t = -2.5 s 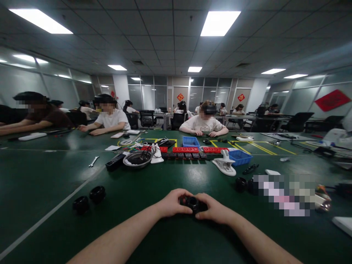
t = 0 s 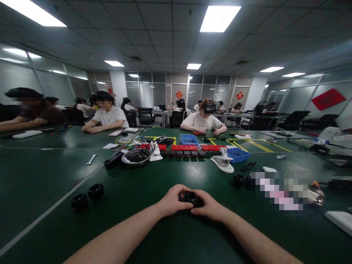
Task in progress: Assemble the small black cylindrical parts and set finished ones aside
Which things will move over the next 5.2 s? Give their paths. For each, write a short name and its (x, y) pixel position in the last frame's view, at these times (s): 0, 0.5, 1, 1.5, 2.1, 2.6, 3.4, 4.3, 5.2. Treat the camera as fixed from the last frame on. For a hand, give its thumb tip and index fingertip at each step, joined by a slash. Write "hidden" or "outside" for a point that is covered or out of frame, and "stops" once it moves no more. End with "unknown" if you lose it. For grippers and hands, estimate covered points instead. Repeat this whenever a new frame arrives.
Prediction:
right hand: (192, 213)/(187, 193) (194, 214)/(190, 202) (189, 209)/(196, 202) (197, 215)/(190, 196) (194, 214)/(197, 203) (190, 212)/(192, 192) (192, 210)/(196, 200) (195, 208)/(190, 197) (190, 205)/(196, 199)

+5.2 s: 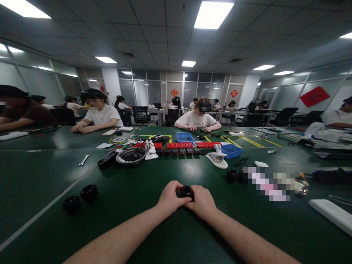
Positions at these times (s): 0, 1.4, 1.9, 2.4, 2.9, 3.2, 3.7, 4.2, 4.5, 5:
right hand: (185, 201)/(191, 195) (187, 207)/(187, 189) (191, 206)/(187, 197) (187, 208)/(192, 196) (190, 208)/(187, 191) (191, 206)/(186, 192) (186, 202)/(191, 195) (189, 206)/(185, 192) (189, 205)/(186, 196) (186, 202)/(191, 195)

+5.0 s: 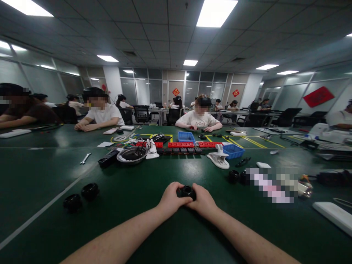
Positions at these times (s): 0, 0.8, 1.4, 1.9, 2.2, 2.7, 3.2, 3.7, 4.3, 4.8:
right hand: (187, 202)/(192, 195) (192, 205)/(186, 187) (186, 202)/(192, 195) unknown

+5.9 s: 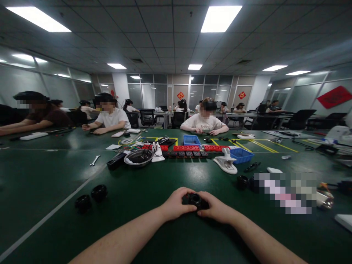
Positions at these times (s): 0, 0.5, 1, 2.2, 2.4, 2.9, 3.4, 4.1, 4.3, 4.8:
left hand: (196, 209)/(197, 195) (196, 210)/(195, 196) (196, 208)/(192, 195) (195, 206)/(192, 192) (192, 210)/(191, 188) (196, 210)/(193, 198) (194, 212)/(193, 202) (195, 211)/(192, 199) (196, 214)/(193, 195) (195, 213)/(192, 198)
right hand: (198, 215)/(193, 200) (198, 215)/(195, 203) (191, 211)/(197, 200) (192, 212)/(198, 198) (197, 210)/(195, 188) (196, 206)/(192, 191) (198, 207)/(192, 193) (194, 207)/(194, 190) (191, 207)/(197, 188) (195, 209)/(191, 189)

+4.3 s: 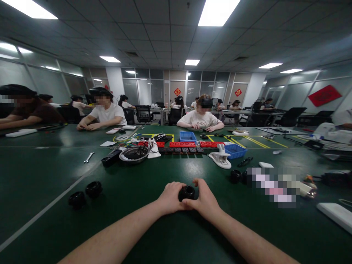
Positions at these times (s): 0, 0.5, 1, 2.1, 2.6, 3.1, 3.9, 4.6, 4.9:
black plastic tee fitting: (187, 193) (186, 194) (187, 193) (187, 194) (186, 195) (185, 193) (187, 195) (180, 188) (181, 193)
black cylindrical cap nut: (195, 194) (196, 195) (195, 193) (195, 195) (196, 196) (196, 192) (195, 197) (201, 188) (201, 189)
left hand: (190, 207)/(188, 189) (189, 206)/(187, 192) (189, 203)/(184, 195) (192, 207)/(184, 196) (189, 212)/(185, 196) (190, 206)/(188, 187) (189, 208)/(185, 197) (187, 197)/(180, 185) (180, 201)/(178, 197)
right hand: (186, 200)/(192, 183) (190, 202)/(186, 183) (185, 198)/(191, 190) (185, 202)/(190, 189) (189, 202)/(184, 190) (191, 196)/(189, 181) (188, 204)/(185, 189) (197, 190)/(200, 174) (187, 202)/(187, 188)

